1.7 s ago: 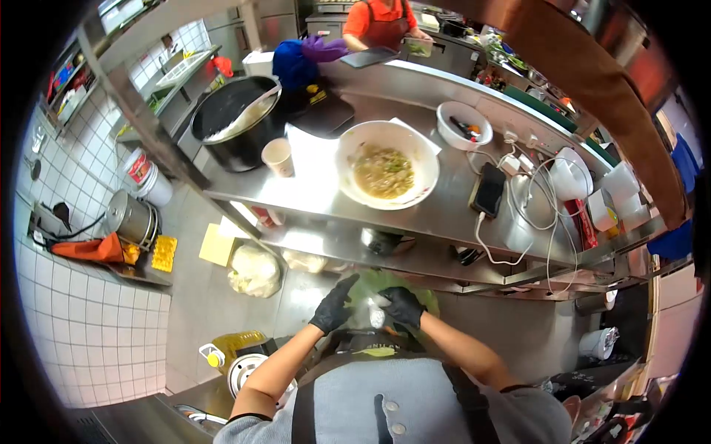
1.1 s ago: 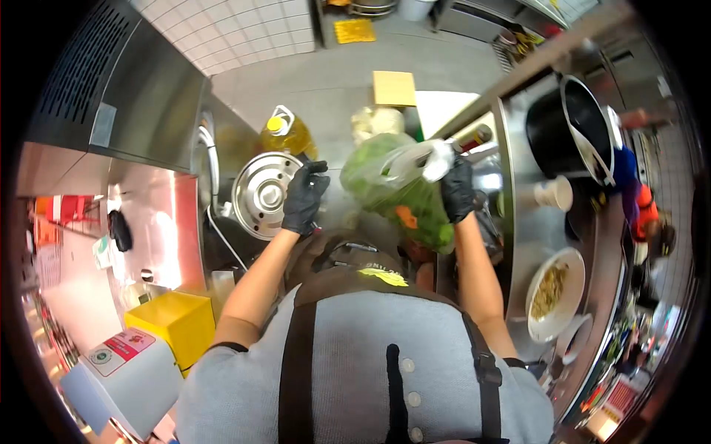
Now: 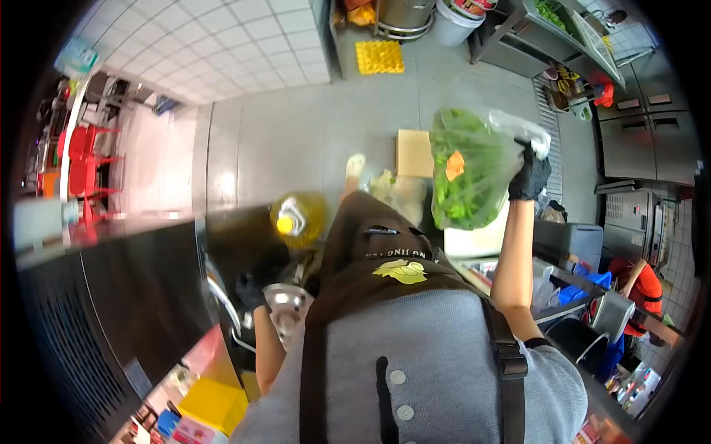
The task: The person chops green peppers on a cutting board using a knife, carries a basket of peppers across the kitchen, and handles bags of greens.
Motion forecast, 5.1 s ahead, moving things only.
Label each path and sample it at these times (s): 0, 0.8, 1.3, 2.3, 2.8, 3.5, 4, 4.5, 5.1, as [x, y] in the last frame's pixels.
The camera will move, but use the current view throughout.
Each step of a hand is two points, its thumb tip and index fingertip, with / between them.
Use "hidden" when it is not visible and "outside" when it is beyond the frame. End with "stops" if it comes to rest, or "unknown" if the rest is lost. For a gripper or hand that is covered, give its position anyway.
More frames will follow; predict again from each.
clear plastic bag of green peppers: [472, 166] [527, 97] [555, 88] [587, 135] [618, 173] [631, 199] [641, 219] [638, 263] [650, 291]
left hand: [247, 272]/[244, 270] outside [427, 2]/[421, 3] [586, 74]/[584, 75] [606, 98]/[603, 95] [614, 127]/[612, 126] [629, 188]/[627, 189] [633, 225]/[632, 225] [626, 288]/[624, 287]
right hand: [527, 147]/[523, 141] [554, 116]/[554, 118] [566, 119]/[566, 122] [586, 153]/[584, 157] [622, 190]/[622, 194] [632, 214]/[629, 220] [642, 235]/[640, 239] [637, 268]/[635, 270] [650, 298]/[649, 302]

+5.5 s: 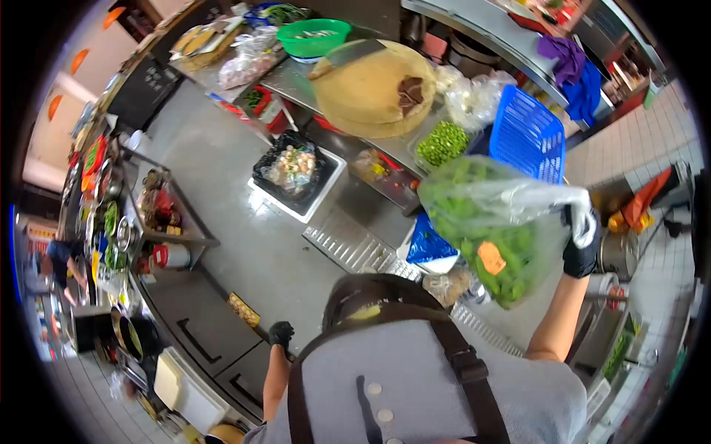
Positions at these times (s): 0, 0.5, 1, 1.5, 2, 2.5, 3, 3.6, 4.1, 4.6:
clear plastic bag of green peppers: [497, 225] [521, 151] [493, 64] [462, 61] [474, 77] [480, 74] [475, 81] [477, 84] [477, 84] [458, 84]
left hand: [289, 324]/[290, 325] [265, 162]/[267, 154] [357, 78]/[363, 72] [394, 64]/[399, 62] [460, 40]/[463, 34] [446, 35]/[447, 31] [463, 63]/[471, 63] [412, 45]/[418, 38] [297, 101]/[300, 91] [207, 248]/[206, 249]
right hand: [571, 208]/[565, 204] [600, 70]/[596, 66] outside [489, 26]/[490, 24] [513, 60]/[520, 57] [521, 48]/[526, 47] [506, 90]/[499, 84] [478, 66]/[491, 43] [442, 62]/[470, 63] [450, 82]/[469, 76]

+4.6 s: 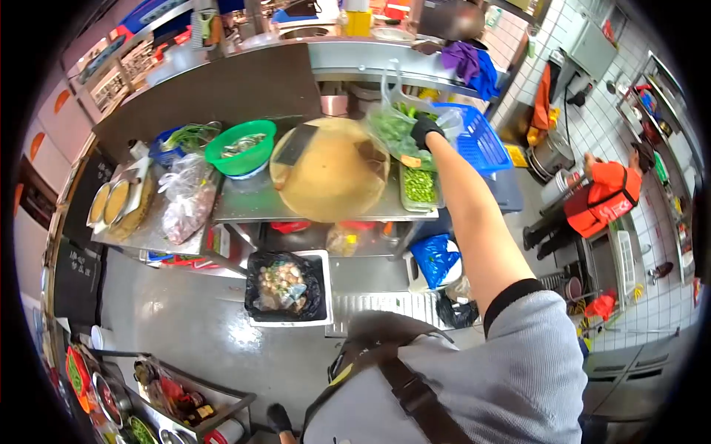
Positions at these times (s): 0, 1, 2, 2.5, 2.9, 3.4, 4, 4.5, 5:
red basket of green peppers: hidden [170, 263] [182, 250] [192, 248] [182, 271] [152, 319] [217, 233] [232, 205] [241, 190]
left hand: [280, 406]/[279, 407] [269, 425]/[270, 423] [178, 369]/[179, 367] [175, 355]/[179, 356] [173, 356]/[176, 355] [156, 359]/[155, 354] [186, 254]/[189, 245] [204, 226]/[198, 223] [219, 223]/[234, 225]
right hand: [419, 130]/[426, 117] [305, 257]/[303, 258] [210, 259]/[210, 256] [208, 250]/[209, 247] [205, 268]/[205, 266] [187, 321]/[188, 317] [263, 251]/[261, 246] [263, 219]/[264, 215] [303, 272]/[302, 264]

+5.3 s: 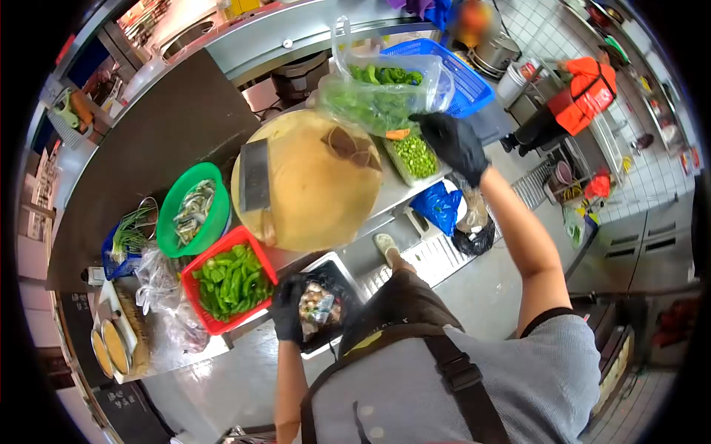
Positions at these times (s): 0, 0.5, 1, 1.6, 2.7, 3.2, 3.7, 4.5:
clear plastic bag of green peppers: [383, 94] [373, 100] [363, 97] [365, 97] [380, 98] stops
handful of green peppers: hidden hidden hidden hidden [548, 119] [585, 159] [593, 163] [585, 161]
left hand: [301, 285]/[297, 276] [370, 95]/[349, 109] [326, 98]/[306, 72] [326, 97]/[311, 88] [442, 114]/[445, 109] [367, 141]/[372, 137] [342, 156]/[347, 151] [341, 162]/[339, 152]
right hand: [423, 131]/[415, 124] [407, 73]/[397, 69] [346, 97]/[343, 98] [348, 78]/[347, 75] [555, 131]/[555, 129] [590, 169]/[587, 170] [599, 175]/[599, 173] [582, 165]/[583, 167]

